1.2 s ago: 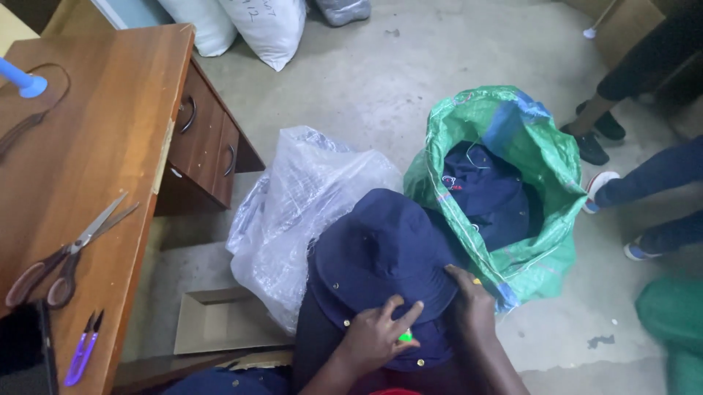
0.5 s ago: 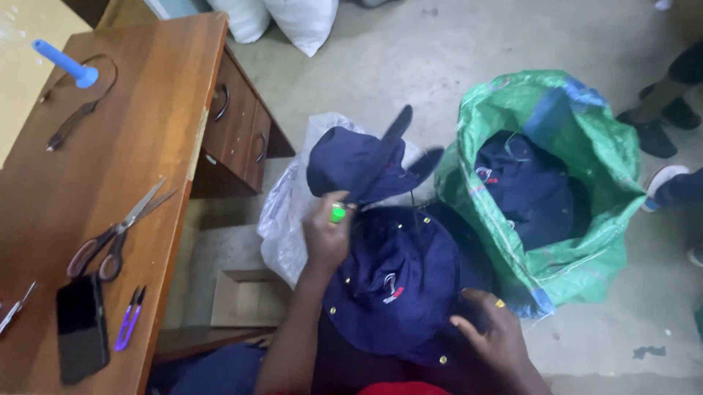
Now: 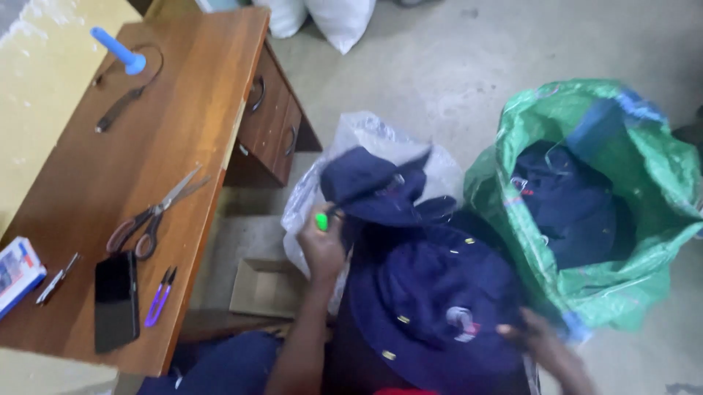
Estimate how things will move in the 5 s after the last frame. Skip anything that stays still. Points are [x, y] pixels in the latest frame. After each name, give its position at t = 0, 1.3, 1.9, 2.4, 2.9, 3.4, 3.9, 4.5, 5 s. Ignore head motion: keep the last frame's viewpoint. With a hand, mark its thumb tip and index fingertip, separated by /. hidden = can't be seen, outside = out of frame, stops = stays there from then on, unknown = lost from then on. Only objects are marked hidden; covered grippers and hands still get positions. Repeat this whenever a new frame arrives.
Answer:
navy bucket hat: [379, 189] [349, 194] [445, 262] [443, 265] hidden hidden hidden hidden hidden
stack of navy bucket hats: [445, 302] [445, 302] [482, 336] [505, 328] [501, 219] outside [698, 136] [612, 223] hidden
green lighter: [322, 223] [300, 263] [436, 332] [426, 350] [298, 345] [473, 242] [437, 205] [470, 261] [207, 238]
green woven sack: [582, 206] [582, 206] [582, 206] [582, 206] [582, 206] [582, 206] [529, 213] [577, 208] hidden
left hand: [339, 214]/[335, 205] [333, 249]/[330, 257] [439, 336]/[444, 322] [445, 350]/[435, 349] [337, 319]/[340, 302] [509, 248]/[493, 240] [464, 199]/[463, 198] [491, 256]/[485, 243] [210, 241]/[188, 233]
right hand: [499, 328]/[505, 307] [472, 386]/[463, 312] [483, 351]/[468, 344] [483, 346]/[457, 338] [505, 259]/[508, 249] [667, 264]/[645, 280] [554, 241]/[564, 247] [554, 244]/[554, 249] unknown

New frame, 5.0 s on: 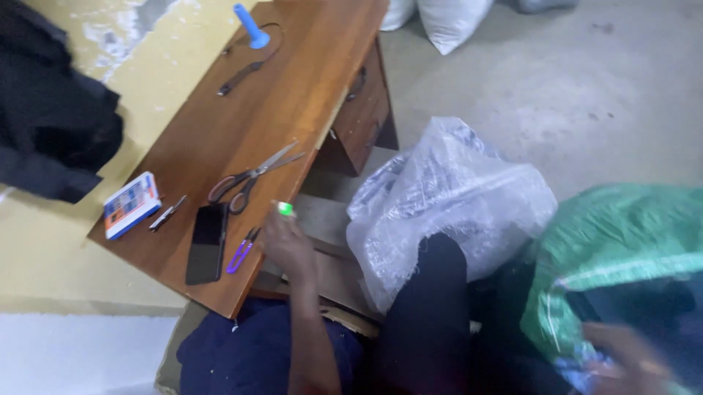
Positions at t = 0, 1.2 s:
green lighter: [285, 210] [272, 254]
translucent white plastic bag: [445, 208] [457, 200]
left hand: [294, 215]/[278, 203] [431, 177]/[434, 177]

